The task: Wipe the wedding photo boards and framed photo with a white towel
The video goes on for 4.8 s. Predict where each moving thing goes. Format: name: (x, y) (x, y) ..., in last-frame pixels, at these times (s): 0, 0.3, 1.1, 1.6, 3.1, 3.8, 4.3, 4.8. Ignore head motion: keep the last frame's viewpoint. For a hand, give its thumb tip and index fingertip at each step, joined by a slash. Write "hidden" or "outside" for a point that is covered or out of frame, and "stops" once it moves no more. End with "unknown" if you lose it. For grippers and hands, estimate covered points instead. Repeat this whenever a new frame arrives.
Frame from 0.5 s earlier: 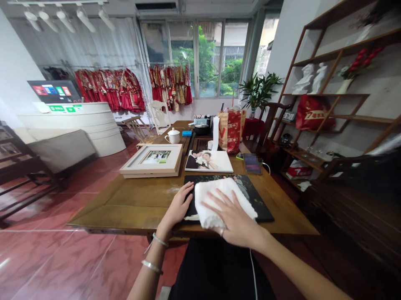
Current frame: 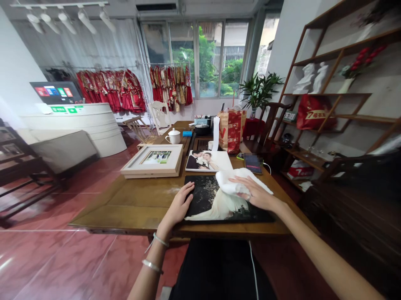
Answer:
white towel: (242, 183) (238, 176) (238, 181) (214, 213) (245, 190) (221, 179) (244, 200) (240, 179)
right hand: (235, 194)/(229, 180) (231, 184)/(227, 174) (227, 189)/(224, 177) (201, 239)/(194, 210) (230, 194)/(229, 185) (209, 183)/(210, 174) (234, 217)/(226, 197) (232, 188)/(228, 175)

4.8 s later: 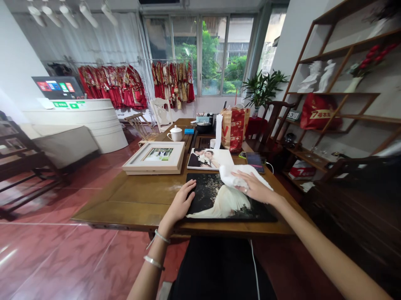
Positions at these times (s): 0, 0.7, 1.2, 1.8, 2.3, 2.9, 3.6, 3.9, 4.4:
white towel: (243, 178) (255, 212) (225, 179) (227, 182) (227, 180) (274, 203) stops
dark wedding photo board with white back and stand: (229, 196) (229, 196) (229, 196) (229, 196) (228, 196) (205, 197) (193, 177) (220, 164) (216, 181)
left hand: (194, 193)/(198, 184) (194, 192)/(198, 184) (194, 193)/(199, 184) (194, 193)/(199, 185) (198, 195)/(198, 184) (183, 197)/(169, 179) (155, 146)/(154, 140) (193, 182)/(183, 173) (182, 188)/(182, 187)
right hand: (234, 187)/(230, 174) (243, 236)/(231, 210) (210, 192)/(208, 178) (210, 191)/(210, 184) (213, 186)/(211, 178) (234, 225)/(228, 199) (218, 205)/(203, 188) (226, 188)/(233, 169) (234, 207)/(238, 180)

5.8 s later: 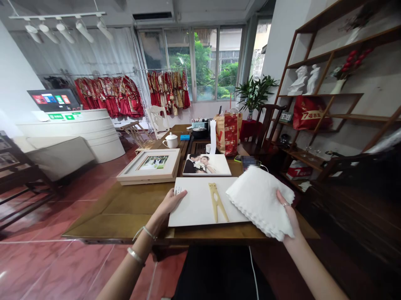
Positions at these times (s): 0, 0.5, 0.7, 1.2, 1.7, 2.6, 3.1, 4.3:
white towel: (260, 201) (260, 203) (260, 203) (286, 186) (245, 192) (243, 199) (246, 203) (222, 200)
left hand: (189, 191)/(183, 190) (192, 200)/(183, 193) (190, 199)/(182, 187) (189, 199)/(189, 188) (190, 202)/(192, 191) stops
right hand: (278, 190)/(255, 190) (273, 193)/(261, 191) (274, 193)/(261, 191) (284, 190)/(285, 178) (250, 207)/(229, 188) (250, 215)/(226, 196) (248, 223)/(224, 200) (230, 220)/(210, 198)

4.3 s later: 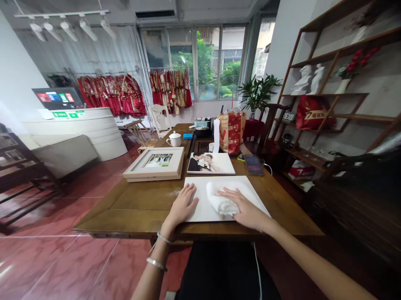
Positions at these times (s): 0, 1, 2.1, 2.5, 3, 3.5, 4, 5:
white towel: (229, 196) (224, 192) (220, 183) (218, 180) (245, 197) (243, 185) (249, 190) (249, 211)
right hand: (237, 215)/(216, 194) (223, 208)/(208, 192) unknown

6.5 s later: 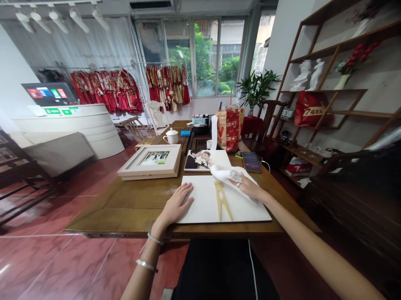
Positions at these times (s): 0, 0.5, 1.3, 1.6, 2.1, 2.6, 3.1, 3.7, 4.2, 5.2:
white towel: (232, 178) (232, 213) (225, 216) (226, 201) (208, 226) (216, 181) (199, 177) (247, 196) (249, 191) (242, 183)
right hand: (229, 182)/(224, 175) (249, 237)/(216, 217) (225, 240)/(200, 212) (228, 221)/(208, 198) (196, 251)/(185, 224) (208, 189)/(202, 183) (193, 183)/(191, 181) (247, 215)/(228, 193) (244, 203)/(231, 185) (236, 189)/(232, 176)

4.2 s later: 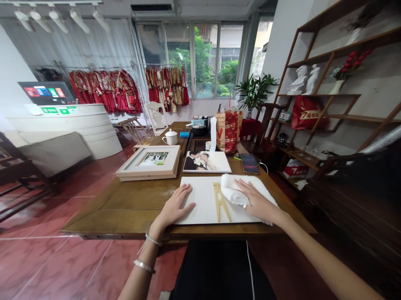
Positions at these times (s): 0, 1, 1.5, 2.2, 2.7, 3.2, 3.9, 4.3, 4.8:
white towel: (247, 193) (240, 184) (249, 205) (232, 177) (234, 213) (223, 179) (224, 203) (217, 190) (231, 211)
left hand: (194, 204)/(194, 189) (194, 203)/(194, 189) (195, 203)/(193, 189) (194, 203)/(193, 189) (194, 203)/(193, 189) (194, 203)/(193, 189) (193, 202)/(193, 189) (188, 197)/(193, 189) (188, 198)/(193, 189)
right hand: (242, 204)/(229, 186) (234, 190)/(230, 177) (245, 220)/(234, 197) (223, 176)/(223, 170) (234, 233)/(223, 207) (215, 181)/(213, 174) (226, 223)/(208, 203) (207, 207)/(199, 190) (225, 231)/(208, 209)

